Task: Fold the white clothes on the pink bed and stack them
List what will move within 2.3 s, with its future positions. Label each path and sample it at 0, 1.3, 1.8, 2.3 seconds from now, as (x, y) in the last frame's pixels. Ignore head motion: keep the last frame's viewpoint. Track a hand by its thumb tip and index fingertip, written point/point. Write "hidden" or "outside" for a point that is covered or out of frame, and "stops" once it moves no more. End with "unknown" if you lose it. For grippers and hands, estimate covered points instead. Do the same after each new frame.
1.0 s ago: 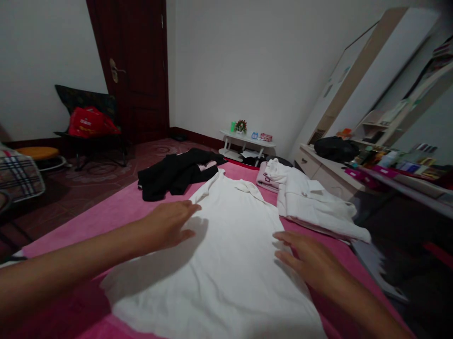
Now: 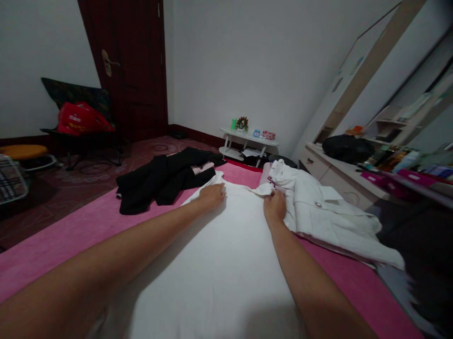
white sleeveless top: (223, 256) (206, 267) (210, 264) (221, 260)
left hand: (225, 193)/(225, 186) (189, 199)/(198, 196) (191, 199)/(196, 188) (214, 196)/(219, 190)
right hand: (271, 196)/(271, 192) (248, 203)/(254, 191) (259, 206)/(267, 188) (255, 201)/(257, 199)

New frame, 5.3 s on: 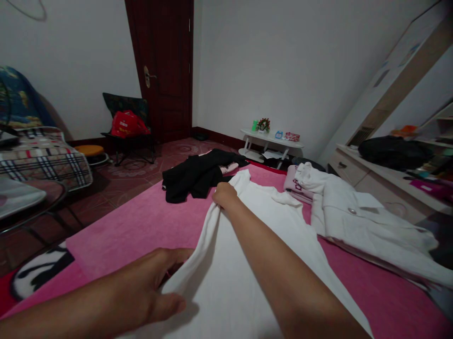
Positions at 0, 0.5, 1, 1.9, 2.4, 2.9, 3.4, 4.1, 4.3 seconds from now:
white sleeveless top: (237, 264) (264, 264) (266, 256) (264, 258) (262, 261) (261, 271) (265, 292) (274, 286) (275, 285)

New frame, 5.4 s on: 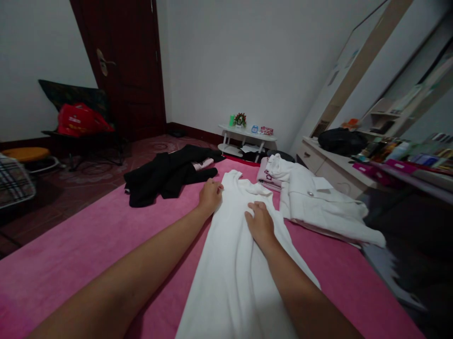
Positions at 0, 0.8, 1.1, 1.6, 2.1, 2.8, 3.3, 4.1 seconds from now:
white sleeveless top: (239, 254) (255, 270) (256, 272) (242, 254) (237, 244) (231, 264) (228, 271) (240, 270)
left hand: (219, 191)/(223, 189) (253, 257)/(252, 235) (253, 237)/(254, 229) (243, 248)/(248, 222) (244, 230)/(246, 234) (241, 232)/(239, 233) (213, 256)/(234, 255) (216, 306)/(232, 301)
right hand: (249, 211)/(247, 204) (310, 309)/(308, 304) (307, 301)/(288, 274) (267, 204)/(265, 193) unknown

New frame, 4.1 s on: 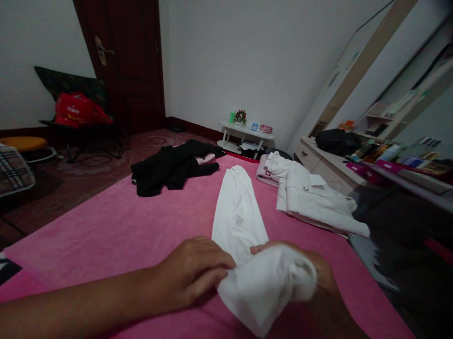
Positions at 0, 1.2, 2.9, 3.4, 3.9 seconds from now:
white sleeveless top: (244, 247) (238, 214) (240, 212) (238, 214) (237, 202)
left hand: (224, 273)/(237, 271) (211, 218)/(218, 218) (225, 197)/(223, 197) (230, 202)/(223, 188) (226, 185)/(232, 182)
right hand: (268, 258)/(257, 257) (275, 236)/(262, 225) unknown

